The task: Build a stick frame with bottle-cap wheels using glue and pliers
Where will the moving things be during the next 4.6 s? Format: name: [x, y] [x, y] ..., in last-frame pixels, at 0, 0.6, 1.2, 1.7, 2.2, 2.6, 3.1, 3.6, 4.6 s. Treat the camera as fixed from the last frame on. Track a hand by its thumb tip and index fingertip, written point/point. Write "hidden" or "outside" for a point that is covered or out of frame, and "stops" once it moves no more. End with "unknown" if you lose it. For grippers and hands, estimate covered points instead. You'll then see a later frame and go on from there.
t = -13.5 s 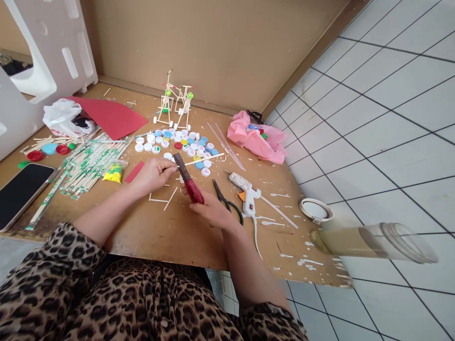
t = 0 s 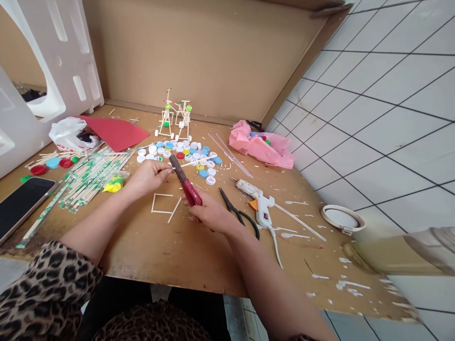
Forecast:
right hand: [190, 211]/[178, 190] [187, 209]/[183, 200] [190, 212]/[182, 198] [188, 210]/[182, 198] [187, 210]/[181, 199] [185, 209]/[179, 194] [186, 210]/[179, 197] [191, 213]/[179, 197] [188, 210]/[186, 202]

